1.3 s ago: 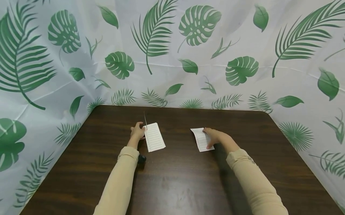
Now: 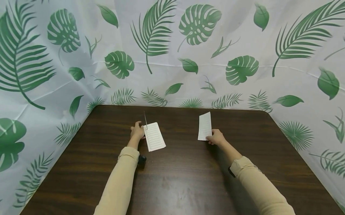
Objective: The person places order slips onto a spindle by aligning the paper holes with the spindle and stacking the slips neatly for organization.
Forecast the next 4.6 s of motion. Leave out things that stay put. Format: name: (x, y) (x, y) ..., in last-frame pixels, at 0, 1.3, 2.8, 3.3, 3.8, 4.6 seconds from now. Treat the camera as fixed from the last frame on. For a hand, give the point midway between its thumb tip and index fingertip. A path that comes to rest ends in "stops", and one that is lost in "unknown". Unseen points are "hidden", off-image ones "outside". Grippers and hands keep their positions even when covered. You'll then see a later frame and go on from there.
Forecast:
white lined order slip: (205, 127) (196, 127) (178, 127) (170, 122) (160, 117) (152, 116)
left hand: (148, 123) (152, 126) (176, 119) (166, 112) (156, 107) (150, 107)
right hand: (212, 136) (204, 134) (191, 140) (183, 135) (173, 131) (166, 129)

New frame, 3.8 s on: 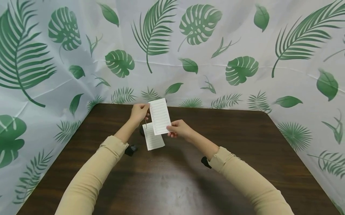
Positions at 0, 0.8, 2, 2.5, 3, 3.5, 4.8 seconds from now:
white lined order slip: (160, 116) (151, 115) (150, 118) (150, 118) (151, 118) (152, 123) hidden
left hand: (156, 106) (150, 106) (149, 109) (149, 109) (149, 110) (150, 114) unknown
right hand: (173, 130) (165, 128) (163, 129) (163, 128) (163, 129) (164, 132) unknown

